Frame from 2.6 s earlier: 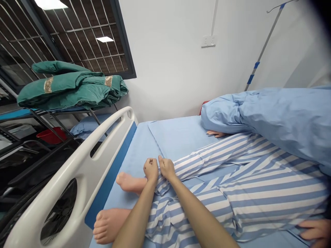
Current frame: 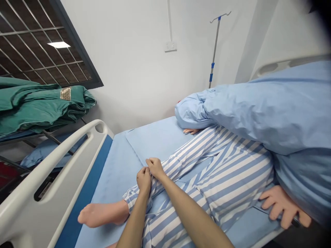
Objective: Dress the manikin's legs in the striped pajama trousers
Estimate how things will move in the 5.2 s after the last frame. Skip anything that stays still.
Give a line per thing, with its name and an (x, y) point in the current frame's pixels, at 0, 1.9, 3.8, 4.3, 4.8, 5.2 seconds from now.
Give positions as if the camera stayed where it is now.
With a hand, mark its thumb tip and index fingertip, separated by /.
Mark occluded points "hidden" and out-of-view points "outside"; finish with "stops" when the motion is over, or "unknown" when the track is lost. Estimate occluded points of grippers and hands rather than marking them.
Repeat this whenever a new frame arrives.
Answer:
blue and white striped pajama trousers: (207, 185) (207, 177) (208, 174) (210, 173) (207, 178) (205, 178)
left hand: (147, 168)/(150, 172) (154, 156)/(157, 160) unknown
right hand: (147, 160)/(150, 166) (155, 152)/(157, 159) (169, 143)/(169, 150) (169, 143)/(172, 150) (177, 137)/(181, 143) (179, 136)/(182, 143)

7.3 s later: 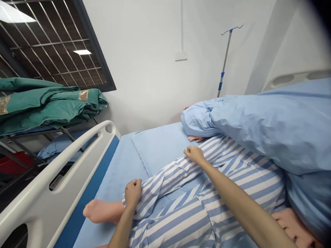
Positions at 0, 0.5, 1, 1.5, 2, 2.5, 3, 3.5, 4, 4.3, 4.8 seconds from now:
blue and white striped pajama trousers: (204, 193) (204, 189) (204, 190) (205, 189) (204, 191) (208, 193) (207, 192) (207, 191) (207, 190) (207, 189) (212, 187)
left hand: (139, 179)/(135, 188) (139, 179)/(140, 185) (134, 176)/(135, 184) (139, 175)/(144, 181) (142, 168)/(148, 176) (146, 169)/(151, 171) (149, 167)/(152, 175) (154, 164)/(158, 168) (156, 163)/(158, 171) (161, 157)/(164, 164) (165, 161)/(166, 168)
right hand: (186, 150)/(188, 154) (134, 174)/(137, 183) (137, 172)/(138, 182) (140, 166)/(144, 175) (146, 166)/(149, 176) (148, 165)/(149, 174) (153, 162)/(154, 171) (156, 160)/(157, 168) (162, 157)/(164, 165) (164, 156)/(164, 164) (172, 151)/(173, 159)

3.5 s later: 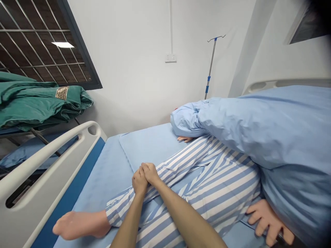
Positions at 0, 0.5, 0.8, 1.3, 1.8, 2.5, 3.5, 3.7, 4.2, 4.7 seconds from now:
blue and white striped pajama trousers: (194, 191) (194, 190) (195, 189) (199, 187) (200, 185) (195, 181) (197, 188) (195, 187) (196, 184) (197, 182)
left hand: (141, 167)/(146, 171) (143, 166)/(146, 175) (149, 159)/(153, 167) (153, 163)/(154, 171) (157, 156)/(157, 162) (162, 159)/(164, 165) (168, 154)/(169, 159) (169, 152)/(168, 158) (177, 147)/(176, 152) (178, 144)/(178, 152)
right hand: (143, 163)/(144, 172) (150, 159)/(152, 168) (152, 158)/(152, 167) (160, 153)/(162, 161) (160, 155)/(162, 164) (166, 150)/(168, 157) (174, 143)/(178, 148) (176, 144)/(179, 150) (176, 143)/(175, 149) (180, 143)/(180, 148)

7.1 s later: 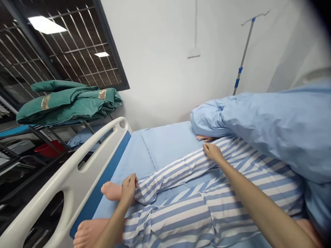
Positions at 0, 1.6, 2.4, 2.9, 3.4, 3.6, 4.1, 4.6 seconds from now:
blue and white striped pajama trousers: (212, 189) (216, 184) (215, 187) (215, 187) (214, 186) (215, 188) (215, 187) (214, 183)
left hand: (135, 174)/(137, 183) (144, 172)/(147, 173) (151, 161)/(155, 167) (156, 164)/(159, 168) (158, 155)/(160, 161) (163, 157)/(166, 161) (166, 159)/(167, 165) (171, 151)/(173, 155)
right hand: (203, 145)/(205, 149) (145, 164)/(146, 171) (155, 159)/(153, 167) (157, 161)/(158, 164) (164, 155)/(164, 162) (165, 155)/(164, 161) (170, 152)/(170, 158) (176, 147)/(173, 155)

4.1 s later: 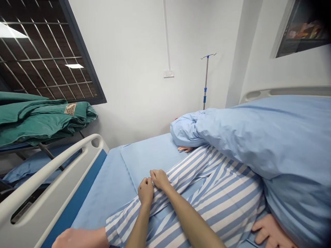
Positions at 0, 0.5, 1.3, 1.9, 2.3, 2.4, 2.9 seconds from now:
blue and white striped pajama trousers: (199, 201) (197, 197) (200, 195) (197, 194) (197, 195) (195, 194) (199, 194)
left hand: (148, 178)/(149, 186) (153, 168)/(156, 173) (160, 168)/(160, 175) (170, 163)/(172, 169) (172, 163)/(173, 169) (174, 159)/(175, 165) (177, 156)/(181, 160)
right hand: (153, 169)/(153, 176) (158, 163)/(156, 172) (166, 158)/(165, 166) (170, 156)/(171, 160) (175, 157)/(176, 161) (176, 155)/(176, 160) (179, 150)/(179, 158)

